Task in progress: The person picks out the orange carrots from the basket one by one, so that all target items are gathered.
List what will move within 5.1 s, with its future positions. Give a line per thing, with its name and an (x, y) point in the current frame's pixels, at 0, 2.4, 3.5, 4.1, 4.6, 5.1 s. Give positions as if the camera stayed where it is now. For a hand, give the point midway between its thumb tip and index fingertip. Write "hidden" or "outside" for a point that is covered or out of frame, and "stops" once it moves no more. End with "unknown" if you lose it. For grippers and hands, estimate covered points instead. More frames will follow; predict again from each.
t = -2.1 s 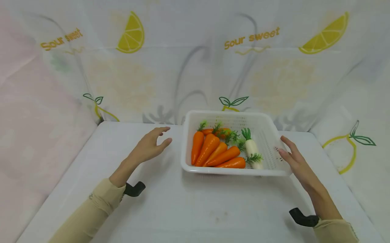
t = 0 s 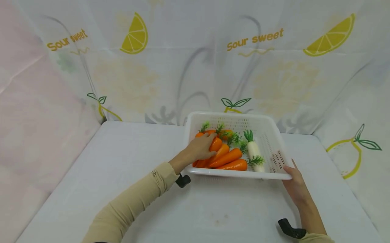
orange carrot: (213, 148) (163, 132) (139, 141) (133, 141) (125, 139) (125, 137)
left hand: (213, 144) (161, 122) (136, 132) (130, 133) (122, 133) (120, 133)

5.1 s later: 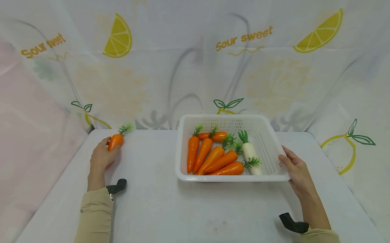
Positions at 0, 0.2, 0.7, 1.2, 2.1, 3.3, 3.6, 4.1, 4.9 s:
orange carrot: (222, 162) (222, 162) (222, 162) (222, 162) (222, 162) (221, 164) (222, 163) (227, 160) (228, 154)
left hand: (109, 142) (110, 141) (139, 132) (173, 134) (214, 146) (225, 162) (227, 161) (233, 158) (237, 150)

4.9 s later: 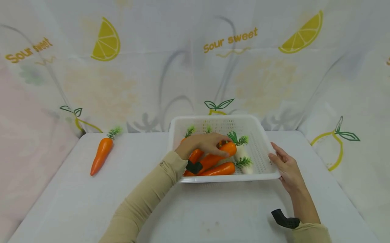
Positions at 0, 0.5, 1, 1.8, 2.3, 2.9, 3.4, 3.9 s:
orange carrot: (219, 155) (217, 138) (202, 124) (157, 122) (142, 133) (129, 145) (122, 150) (120, 152)
left hand: (228, 150) (224, 132) (204, 113) (157, 109) (141, 121) (127, 132) (121, 138) (119, 141)

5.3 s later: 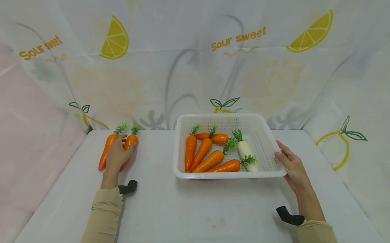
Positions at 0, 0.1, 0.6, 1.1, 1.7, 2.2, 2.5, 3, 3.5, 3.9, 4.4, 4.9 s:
orange carrot: (129, 150) (129, 150) (134, 144) (129, 155) stops
left hand: (125, 140) (126, 139) (136, 134) (149, 134) (177, 135) (201, 153) (208, 164) (214, 168) (216, 167) (215, 170) (213, 172) (216, 170)

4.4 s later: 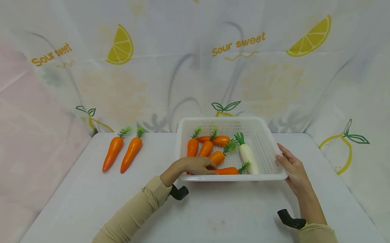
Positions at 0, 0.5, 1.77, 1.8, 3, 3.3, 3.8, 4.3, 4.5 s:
orange carrot: (224, 171) (227, 170) (193, 128) (191, 127) (154, 131) (148, 136) (148, 145) (147, 151) (147, 151)
left hand: (214, 174) (217, 172) (189, 134) (187, 133) (150, 133) (145, 138) (145, 147) (143, 153) (143, 154)

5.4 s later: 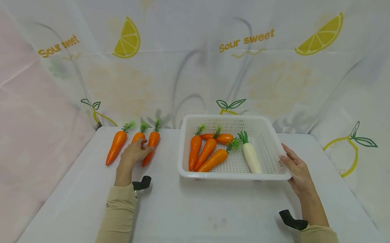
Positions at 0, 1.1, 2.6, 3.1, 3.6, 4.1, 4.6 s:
orange carrot: (213, 161) (213, 161) (216, 159) (216, 161) (219, 169) (218, 169) (221, 165)
left hand: (146, 144) (176, 137) (211, 161) (214, 163) (212, 170) (210, 172) (215, 167)

